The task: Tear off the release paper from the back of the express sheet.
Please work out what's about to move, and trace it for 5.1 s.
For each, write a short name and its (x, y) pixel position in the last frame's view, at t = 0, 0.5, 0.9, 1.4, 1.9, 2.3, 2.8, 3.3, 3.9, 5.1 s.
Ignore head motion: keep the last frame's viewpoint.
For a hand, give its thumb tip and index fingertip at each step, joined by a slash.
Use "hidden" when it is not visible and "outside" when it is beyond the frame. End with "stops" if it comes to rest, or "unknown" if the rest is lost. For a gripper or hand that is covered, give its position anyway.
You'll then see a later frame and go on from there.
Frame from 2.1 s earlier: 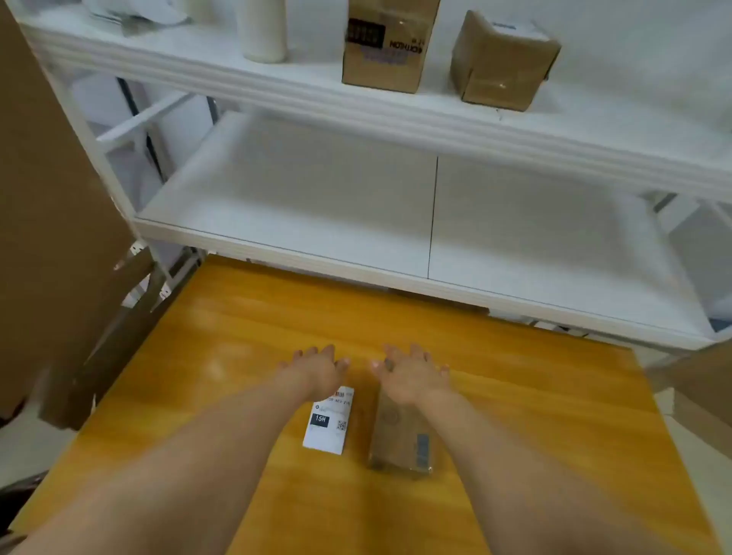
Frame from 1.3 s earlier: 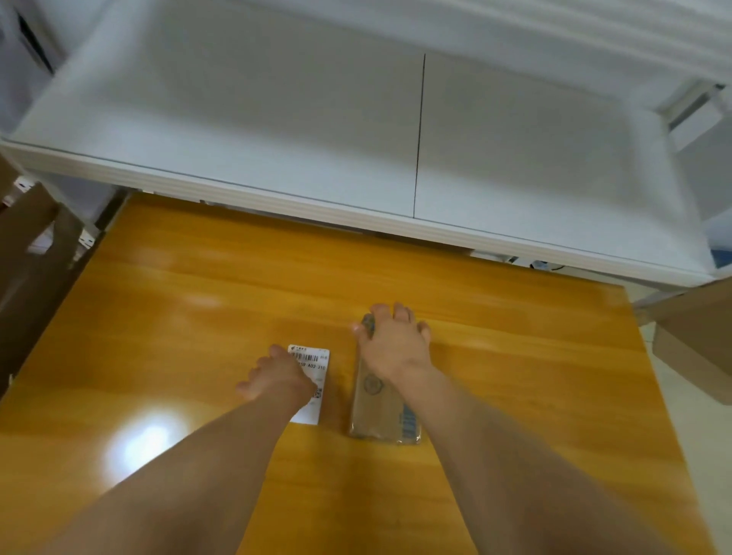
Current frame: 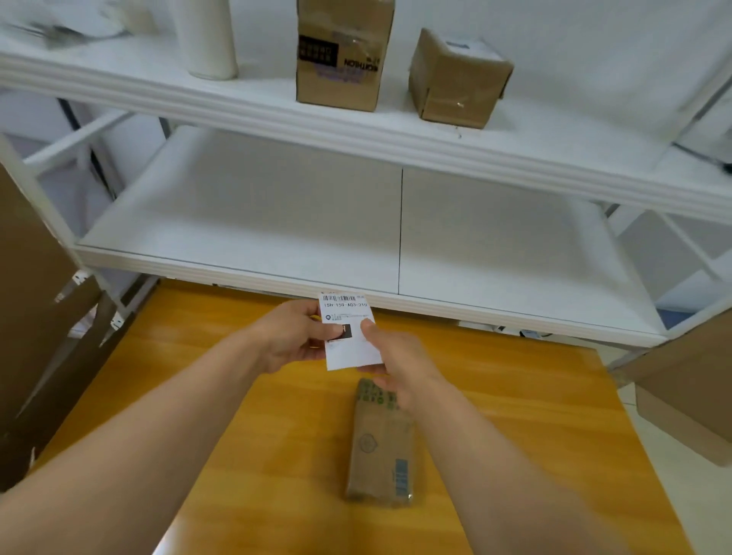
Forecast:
white printed express label: (349, 331) (407, 285) (410, 277) (371, 304) (357, 297) (356, 287) (355, 286) (354, 291) (356, 293) (363, 275)
left hand: (340, 332)/(347, 319) (346, 306)/(362, 315) (366, 313)/(370, 320) (356, 305)/(355, 316) (353, 297)/(364, 309) (361, 300)/(365, 307) (356, 298)/(369, 305) (362, 300)/(379, 307) (369, 304)/(383, 310) (381, 293)/(383, 298)
right hand: (360, 323)/(360, 335) (405, 294)/(402, 290) (412, 284)/(406, 278) (392, 288)/(410, 249) (364, 307)/(360, 293) (375, 294)/(369, 296) (378, 301)/(365, 296) (380, 305)/(366, 299) (386, 307)/(370, 304) (387, 307)/(378, 306)

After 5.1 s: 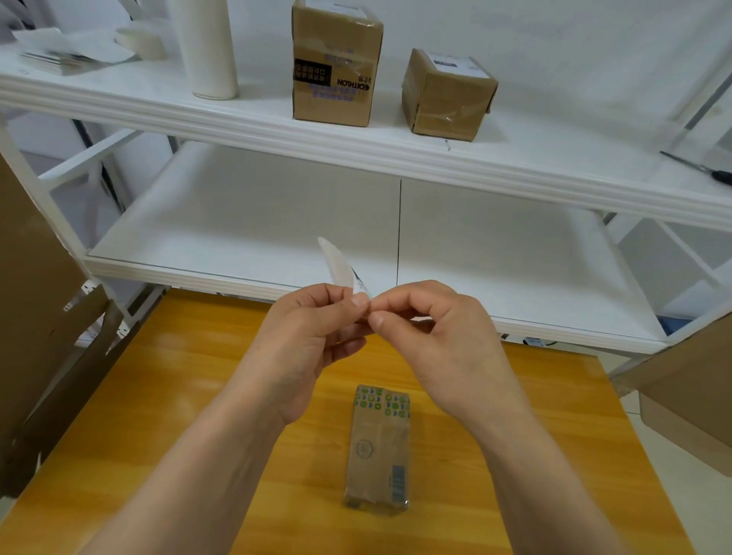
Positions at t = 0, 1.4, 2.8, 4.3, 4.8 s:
white printed express label: (348, 280) (369, 322) (376, 319) (390, 293) (391, 280)
left hand: (368, 298)/(371, 303) (353, 283)/(353, 281) (369, 276)/(379, 296) (394, 264)/(394, 281) (387, 270)/(389, 272)
right hand: (373, 311)/(364, 311) (359, 289)/(370, 265) (373, 299)/(380, 294) (416, 272)/(391, 284) (412, 275)/(386, 284)

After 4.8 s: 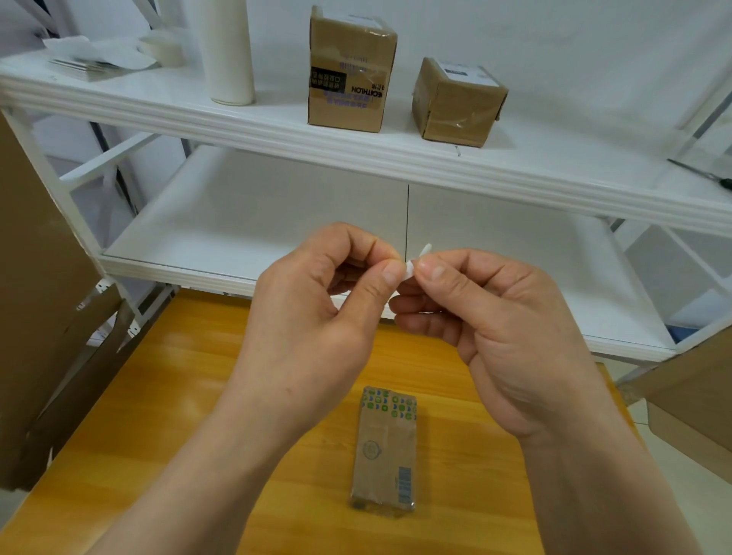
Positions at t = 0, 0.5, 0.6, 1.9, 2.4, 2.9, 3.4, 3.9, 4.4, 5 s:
white printed express label: (409, 275) (408, 277) (407, 280) (390, 281) (401, 264) (386, 283) (388, 295) (378, 307) (370, 303) (373, 315)
glossy white release paper: hidden hidden hidden (362, 265) (367, 249) (361, 247) (366, 260) (357, 278) (357, 273) (338, 289)
left hand: (405, 265)/(407, 268) (410, 281)/(401, 273) (404, 278)/(398, 277) (322, 264)/(346, 260) (391, 310)/(375, 237) (352, 297)/(357, 226) (379, 317)/(378, 244) (350, 290)/(357, 259) (341, 287)/(359, 270) (328, 289)/(333, 272)
right hand: (430, 270)/(404, 279) (414, 267)/(399, 280) (416, 268)/(401, 283) (413, 292)/(407, 301) (420, 278)/(419, 280) (432, 280)/(396, 265) (427, 274)/(406, 268) (430, 280)/(407, 242) (417, 292)/(403, 284) (423, 308)/(406, 306)

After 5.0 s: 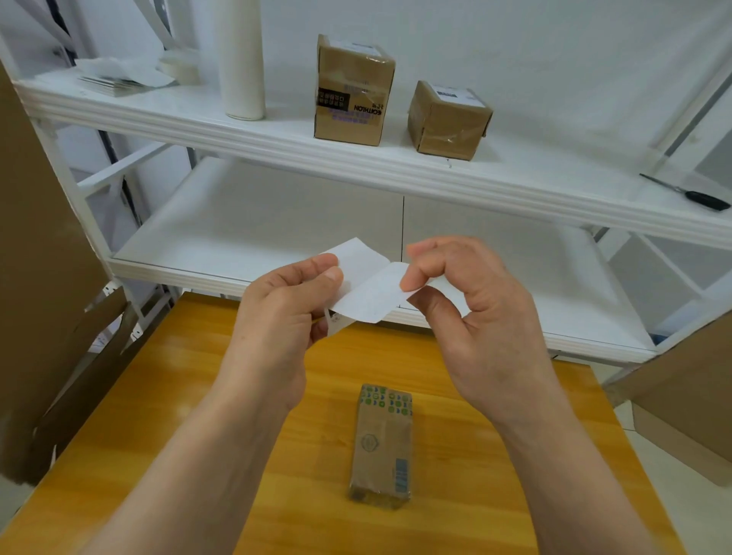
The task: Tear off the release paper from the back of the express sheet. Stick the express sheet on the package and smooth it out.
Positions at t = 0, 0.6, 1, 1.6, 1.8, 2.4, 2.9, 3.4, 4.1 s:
white printed express label: (376, 295) (395, 317) (398, 321) (389, 318) (386, 319) (385, 309) (381, 327) (373, 336) (396, 351)
glossy white release paper: (349, 269) (360, 289) (354, 292) (337, 301) (329, 302) (322, 339) (321, 418) (324, 448) (324, 448)
left hand: (337, 276)/(341, 262) (343, 287)/(352, 276) (346, 297)/(346, 281) (322, 298)/(327, 287) (314, 298)/(317, 287) (298, 331)/(310, 321) (314, 405)/(305, 375) (307, 384)/(299, 359) (377, 339)/(374, 298)
right hand: (419, 289)/(405, 282) (439, 300)/(418, 291) (442, 295)/(416, 290) (439, 294)/(410, 287) (432, 293)/(405, 287) (435, 296)/(405, 283) (424, 306)/(395, 308) (421, 312)/(398, 311) (426, 324)/(416, 317)

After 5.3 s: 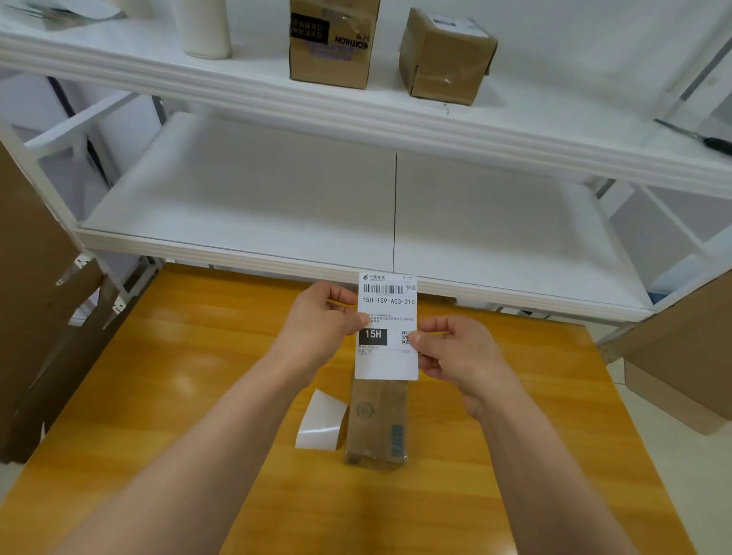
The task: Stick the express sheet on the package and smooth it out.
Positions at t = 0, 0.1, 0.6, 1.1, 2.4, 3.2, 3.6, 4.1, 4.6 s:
white printed express label: (387, 326) (389, 338) (388, 441) (382, 404) stops
left hand: (366, 313)/(354, 301) (369, 322)/(357, 309) (370, 425)/(349, 401) (365, 395)/(341, 371) (368, 394)/(347, 364) (367, 395)/(348, 365) (371, 396)/(346, 369) (371, 396)/(339, 378) (378, 390)/(348, 389)
right hand: (411, 336)/(415, 333) (410, 350)/(411, 353) (404, 452)/(406, 455) (400, 411)/(401, 416) (398, 407)/(399, 411) (396, 407)/(401, 411) (396, 407)/(402, 409) (397, 407)/(407, 406) (393, 399)/(401, 398)

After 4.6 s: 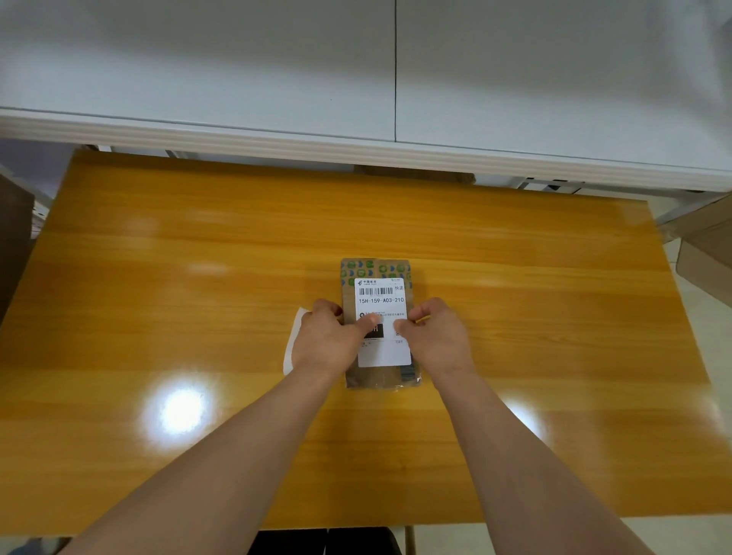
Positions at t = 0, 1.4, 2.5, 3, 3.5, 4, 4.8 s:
left hand: (380, 312)/(342, 310) (375, 315)/(362, 256) (380, 321)/(363, 250) (380, 309)/(365, 262) (381, 289)/(364, 263) (394, 310)/(377, 246) (393, 299)/(382, 261)
right hand: (400, 320)/(410, 317) (377, 302)/(383, 253) (379, 327)/(386, 259) (379, 319)/(379, 265) (386, 290)/(380, 262) (388, 328)/(397, 260) (390, 303)/(393, 266)

